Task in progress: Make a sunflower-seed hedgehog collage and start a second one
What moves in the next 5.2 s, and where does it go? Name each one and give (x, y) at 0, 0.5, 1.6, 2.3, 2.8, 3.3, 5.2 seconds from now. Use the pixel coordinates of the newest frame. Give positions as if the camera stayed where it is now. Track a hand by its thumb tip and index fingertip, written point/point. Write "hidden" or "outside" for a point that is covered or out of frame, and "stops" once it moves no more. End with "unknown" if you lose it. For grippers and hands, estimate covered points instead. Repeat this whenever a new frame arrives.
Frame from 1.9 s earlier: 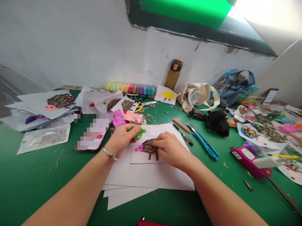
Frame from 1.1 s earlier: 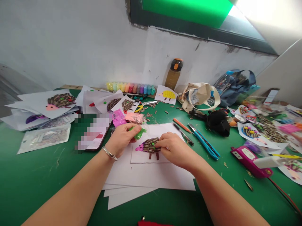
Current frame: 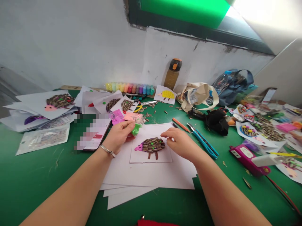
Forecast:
hedgehog collage card with pink head: (151, 148) (150, 147) (153, 137) (81, 99) (60, 99) (38, 99) (38, 99)
single white paper sheet: (146, 171) (146, 171) (146, 171) (146, 171) (146, 171) (146, 171) (151, 153)
stack of white paper sheets: (144, 176) (144, 176) (144, 176) (144, 176) (144, 176) (144, 176) (148, 162)
left hand: (139, 123)/(137, 125) (134, 129)/(134, 121) (142, 123)/(144, 130) (62, 91)/(74, 90) unknown
right hand: (170, 139)/(160, 138) (169, 138)/(164, 139) (171, 124)/(173, 126) (169, 122)/(164, 126) (166, 124)/(161, 128) (163, 126)/(160, 131) (163, 140)/(162, 144)

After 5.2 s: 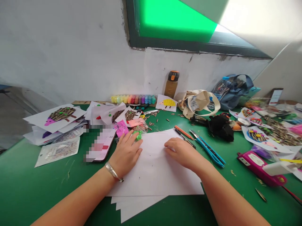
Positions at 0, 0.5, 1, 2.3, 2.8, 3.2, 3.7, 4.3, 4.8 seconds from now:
stack of white paper sheets: (152, 171) (151, 173) (150, 173) (151, 173) (154, 173) (153, 166) (153, 162) stops
left hand: (140, 149)/(144, 143) (145, 161)/(147, 152) (143, 159)/(144, 150) (129, 142)/(132, 140) (140, 153)/(141, 143) (140, 151)/(142, 145) (153, 200)/(161, 169) (149, 192)/(156, 171) (151, 195)/(153, 170)
right hand: (167, 149)/(166, 153) (159, 172)/(153, 161) unknown

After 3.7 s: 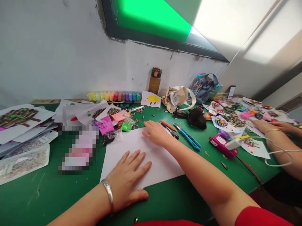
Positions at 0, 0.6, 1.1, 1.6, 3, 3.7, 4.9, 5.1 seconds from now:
small bag of green clay: (126, 126) (126, 126) (126, 126) (125, 127) (119, 128) stops
left hand: (145, 194)/(150, 163) (140, 188)/(146, 166) (142, 190)/(143, 166) (141, 186)/(141, 169) (141, 181)/(141, 169) (144, 188)/(144, 163) (137, 180)/(142, 163) (137, 179)/(143, 162)
right hand: (145, 132)/(144, 127) (143, 137)/(145, 133) (137, 157)/(134, 146) (131, 129)/(125, 116) (172, 133)/(168, 131) (162, 139)/(161, 135) (164, 131)/(162, 132) (163, 131)/(162, 128)

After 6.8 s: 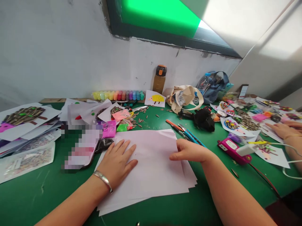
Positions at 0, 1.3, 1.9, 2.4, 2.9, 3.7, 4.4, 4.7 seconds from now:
single white paper sheet: (146, 163) (151, 93) (149, 157) (146, 151) (147, 160) (146, 150) (146, 143) (146, 139)
left hand: (134, 159)/(135, 146) (119, 147)/(125, 150) (131, 147)/(133, 152) (129, 147)/(127, 149) (120, 139)/(127, 141) (122, 145)/(120, 135) (129, 151)/(129, 149) (130, 150)/(127, 153)
right hand: (172, 158)/(168, 155) (191, 123)/(171, 122) (166, 142)/(161, 139) (166, 143)/(160, 137) (168, 142)/(165, 140) (173, 130)/(166, 141) (168, 137)/(166, 138) (169, 133)/(167, 135)

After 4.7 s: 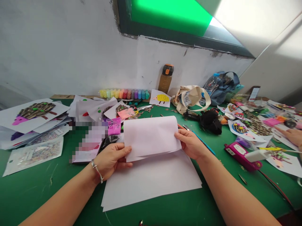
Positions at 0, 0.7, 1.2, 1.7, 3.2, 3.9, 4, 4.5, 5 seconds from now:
single white paper sheet: (152, 138) (149, 133) (149, 131) (150, 129) (149, 126) (153, 127) (153, 128) (149, 130) (149, 128)
left hand: (135, 148)/(132, 151) (131, 146)/(127, 147) (130, 144)/(128, 143) (134, 147)/(130, 150) (136, 148)/(133, 151) (136, 153)/(131, 155) (135, 154)/(130, 156) (136, 151)/(131, 154) (129, 142)/(127, 146)
right hand: (175, 134)/(172, 135) (172, 140)/(170, 143) (171, 141)/(171, 144) (174, 140)/(174, 144) (154, 139)/(151, 148) (157, 145)/(153, 154) (157, 145)/(153, 155) (166, 133)/(166, 143) (166, 130)/(167, 138)

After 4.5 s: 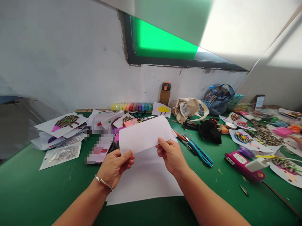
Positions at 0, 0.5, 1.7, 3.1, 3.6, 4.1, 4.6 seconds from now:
single white paper sheet: (146, 136) (147, 134) (143, 134) (142, 134) (139, 145) (146, 162) (146, 166)
left hand: (135, 151)/(132, 154) (131, 145)/(130, 148) (131, 147)/(128, 154) (121, 145)/(126, 149) (128, 151)/(129, 157) (135, 158)/(133, 169) (135, 158)/(131, 167)
right hand: (159, 138)/(160, 147) (161, 136)/(163, 143) (167, 131)/(167, 138) (160, 142)/(155, 145) (168, 143)/(155, 143) (158, 149)/(156, 154) (155, 149)/(152, 151)

